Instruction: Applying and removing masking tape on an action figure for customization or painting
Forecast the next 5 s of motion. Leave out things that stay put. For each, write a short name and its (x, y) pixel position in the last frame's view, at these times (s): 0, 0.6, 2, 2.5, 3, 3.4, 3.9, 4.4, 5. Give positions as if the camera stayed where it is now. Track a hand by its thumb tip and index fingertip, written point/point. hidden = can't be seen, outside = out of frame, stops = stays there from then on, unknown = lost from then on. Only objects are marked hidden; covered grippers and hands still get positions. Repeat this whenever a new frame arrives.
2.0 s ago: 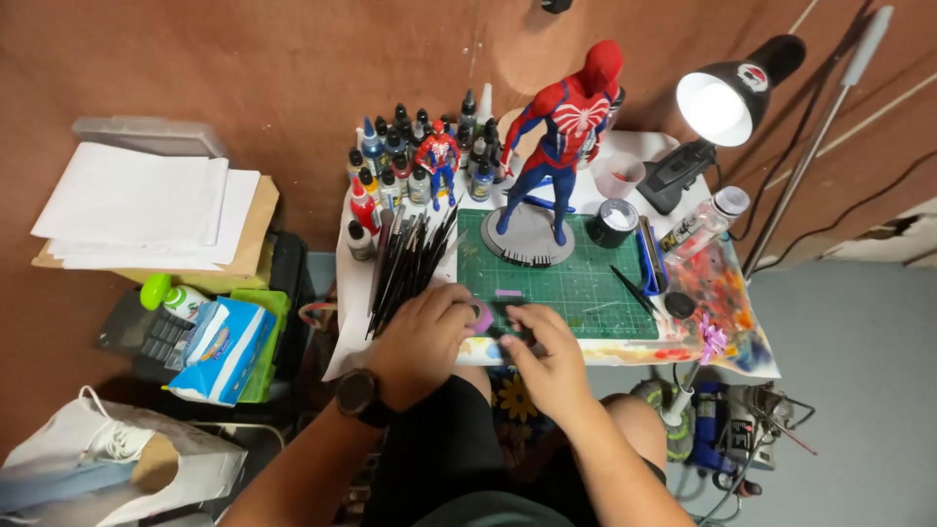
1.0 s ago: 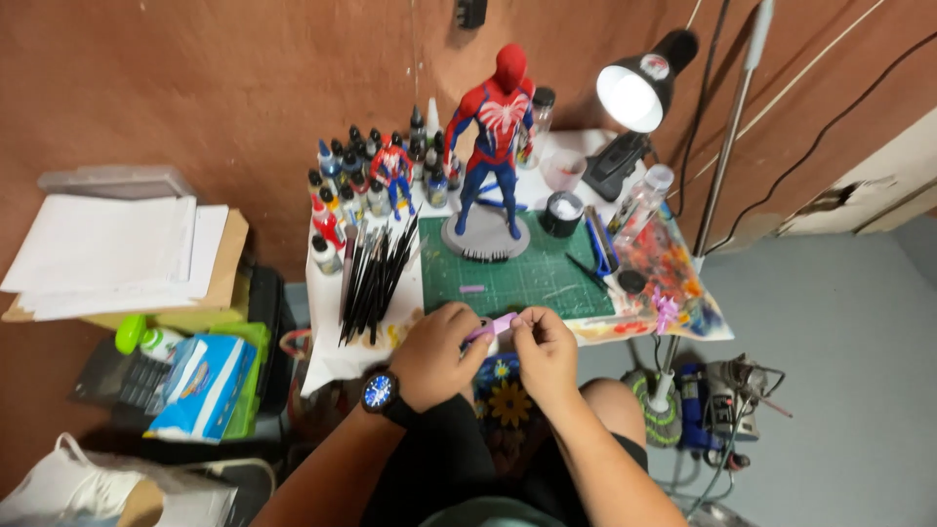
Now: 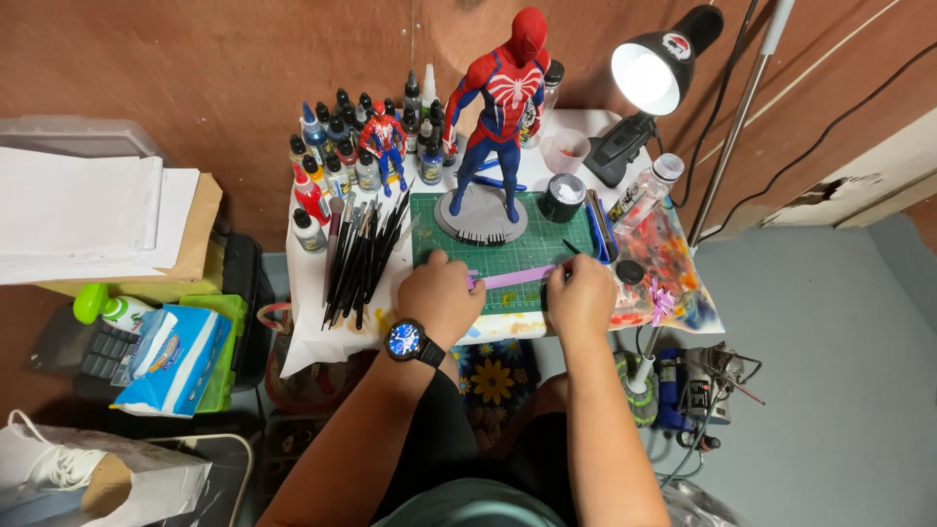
purple masking tape roll: (471, 278) (472, 278) (448, 289) (447, 291) (442, 289) stops
blue utility knife: (600, 228) (600, 228) (598, 224) (612, 225) (591, 306) (571, 308) (557, 314) (544, 301) (515, 319)
left hand: (479, 286)/(459, 291) (482, 286)/(460, 289) (459, 286)/(438, 296) (460, 291)/(434, 295) (455, 298)/(436, 289) stops
right hand: (559, 271)/(564, 275) (519, 301)/(529, 270) (598, 253)/(616, 246) (611, 249)/(627, 253) (602, 338)/(601, 312) (594, 342)/(585, 315) (575, 331)/(580, 326) (560, 331)/(554, 322) (537, 345)/(528, 342)

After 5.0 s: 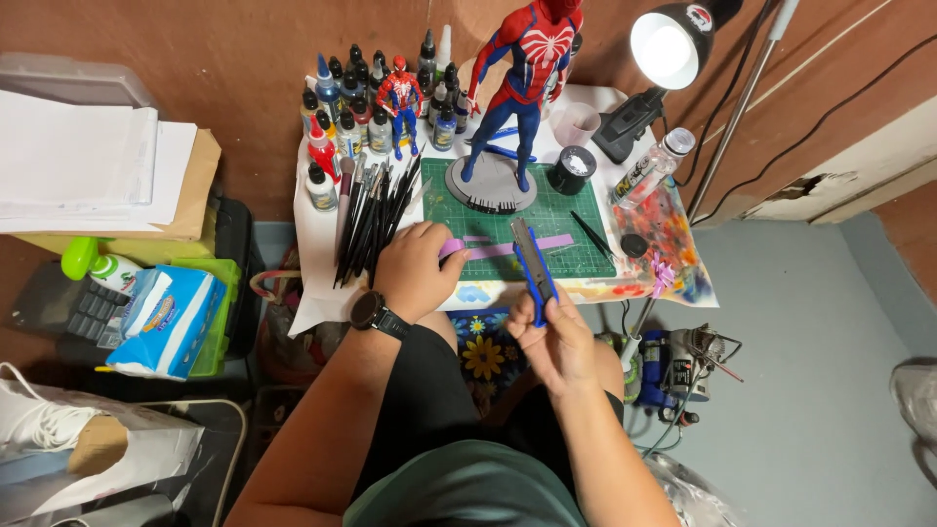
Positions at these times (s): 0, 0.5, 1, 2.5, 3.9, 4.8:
purple masking tape roll: (452, 247) (452, 248) (452, 247) (452, 246) (406, 231) (406, 231)
blue utility knife: (533, 269) (543, 268) (520, 277) (535, 230) (532, 231) (520, 227)
left hand: (463, 254)/(447, 249) (464, 253)/(447, 249) (464, 253)/(451, 247) (466, 251)/(451, 251) (462, 258)/(466, 257) (460, 256)/(464, 255)
right hand: (549, 300)/(539, 297) (547, 307)/(531, 281) (529, 306)/(531, 274) (547, 261)/(546, 234) (540, 240)/(532, 222) (528, 236)/(517, 220)

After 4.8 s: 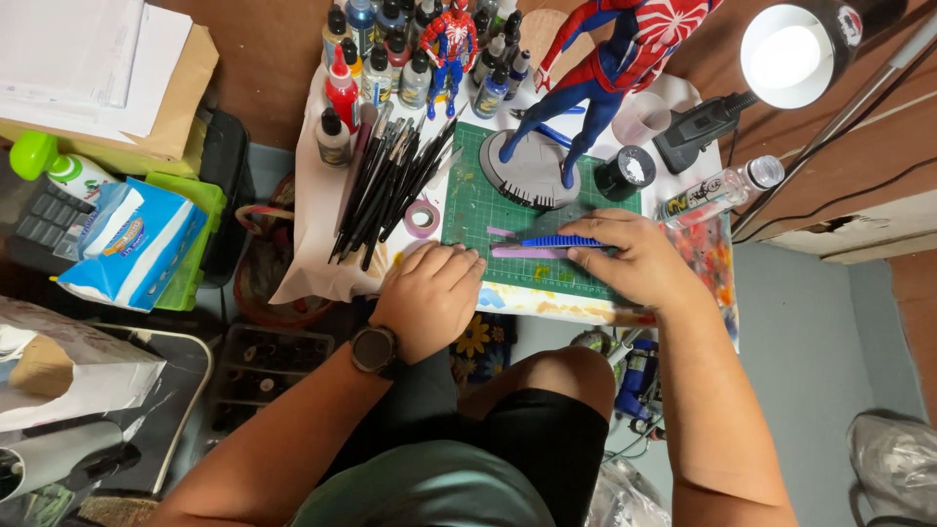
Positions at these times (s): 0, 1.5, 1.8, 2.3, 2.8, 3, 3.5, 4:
blue utility knife: (556, 242) (596, 244) (607, 245) (628, 246) (651, 244) (661, 244) (675, 248) (648, 286)
left hand: (482, 265)/(486, 263) (485, 271)/(488, 259) (488, 274)/(490, 258) (489, 273)/(493, 259) (487, 276)/(491, 260) (487, 276)/(490, 259) (478, 273)/(488, 263) (495, 294)/(489, 266)
right hand: (564, 253)/(556, 232) (602, 252)/(595, 235) (616, 254)/(608, 235) (634, 253)/(626, 235) (655, 252)/(648, 232) (667, 251)/(660, 231) (688, 261)/(675, 237) (650, 320)/(662, 290)

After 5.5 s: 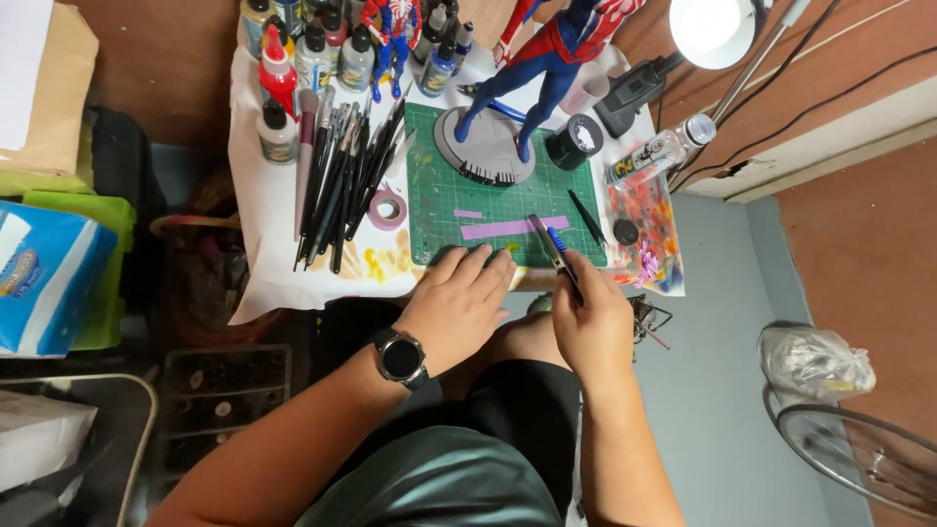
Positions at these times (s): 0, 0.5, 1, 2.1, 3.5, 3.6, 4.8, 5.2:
blue utility knife: (555, 253) (555, 269) (532, 253) (508, 257) (586, 185) (573, 176) stops
left hand: (511, 309)/(510, 267) (509, 306)/(508, 267) (498, 303)/(500, 267) (478, 287)/(477, 261) (487, 297)/(491, 263) (486, 298)/(490, 263) (476, 287)/(478, 256) (470, 282)/(474, 253)
right hand: (562, 277)/(567, 249) (565, 299)/(566, 271) (541, 276)/(545, 249) (517, 286)/(518, 257) (606, 204)/(607, 186) (596, 190)/(595, 171) (481, 213)/(479, 208) (483, 213)/(481, 213)

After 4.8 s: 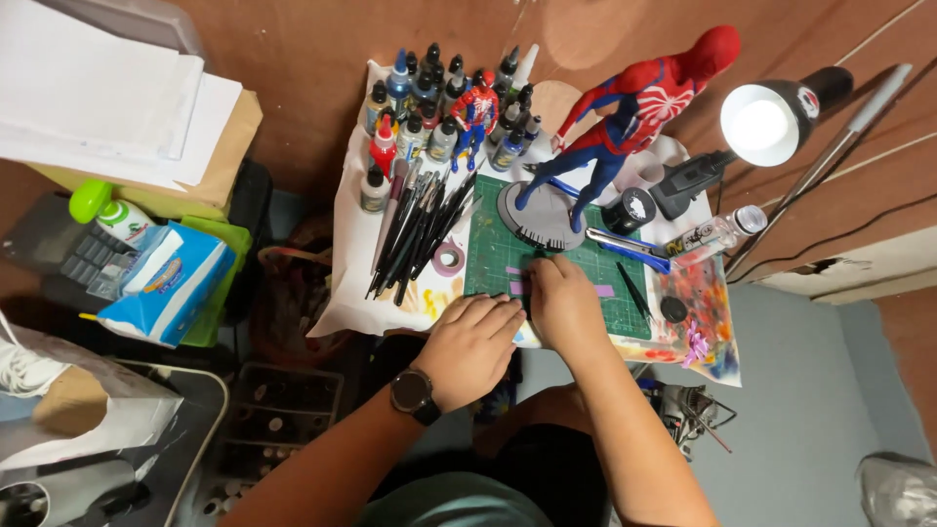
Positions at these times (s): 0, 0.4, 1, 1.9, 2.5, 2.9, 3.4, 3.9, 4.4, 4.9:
small purple tape piece: (514, 271) (514, 271) (514, 271) (514, 271) (520, 270) (519, 269) (529, 268) (602, 286) (596, 290) (591, 288)
left hand: (520, 339)/(525, 311) (516, 334)/(522, 308) (516, 334)/(523, 308) (516, 338)/(525, 312) (517, 339)/(525, 312) (517, 339)/(527, 311) (518, 341)/(527, 313) (539, 325)/(545, 296) (586, 183)/(576, 141) (577, 170)/(581, 138)
right hand: (535, 275)/(534, 271) (537, 276)/(535, 275) (539, 273)/(543, 274) (535, 272)/(543, 273) (542, 277)/(542, 268) (532, 271)/(542, 271) (542, 273)/(542, 270) (607, 296)/(606, 307) (601, 297)/(605, 306) (597, 296)/(601, 304)

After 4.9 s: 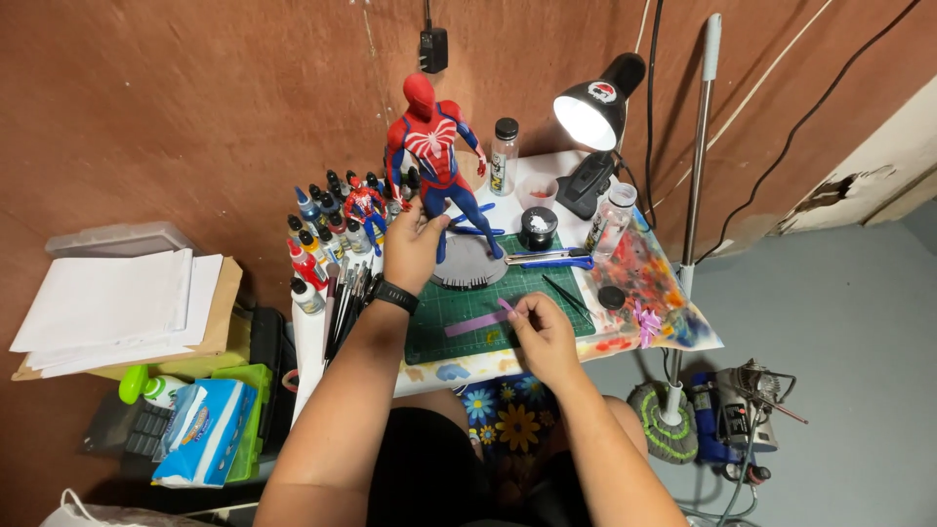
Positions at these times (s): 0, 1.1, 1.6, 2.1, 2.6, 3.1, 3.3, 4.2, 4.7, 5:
small purple tape piece: (505, 306) (521, 291) (520, 288) (521, 289) (520, 289) (520, 289) (519, 290) (547, 408) (556, 400) (549, 404)
large Spider-Man figure: (441, 179) (418, 228) (407, 226) (409, 227) (414, 228) (418, 230) (411, 230) (388, 285) (369, 292) (369, 294)
left hand: (445, 218)/(438, 192) (469, 281)/(478, 262) (456, 284)/(466, 264) (455, 281)/(467, 263) (458, 285)/(469, 267) (460, 284)/(473, 267) (456, 285)/(467, 268) (441, 324)/(458, 300) (430, 332)/(443, 304) (435, 334)/(444, 309)
right hand: (511, 311)/(518, 317) (518, 300)/(526, 313) (519, 300)/(526, 309) (523, 301)/(528, 310) (522, 302)/(526, 311) (521, 302)/(525, 310) (522, 300)/(527, 311) (545, 412)/(565, 414) (555, 409)/(558, 392) (557, 407)/(560, 400)

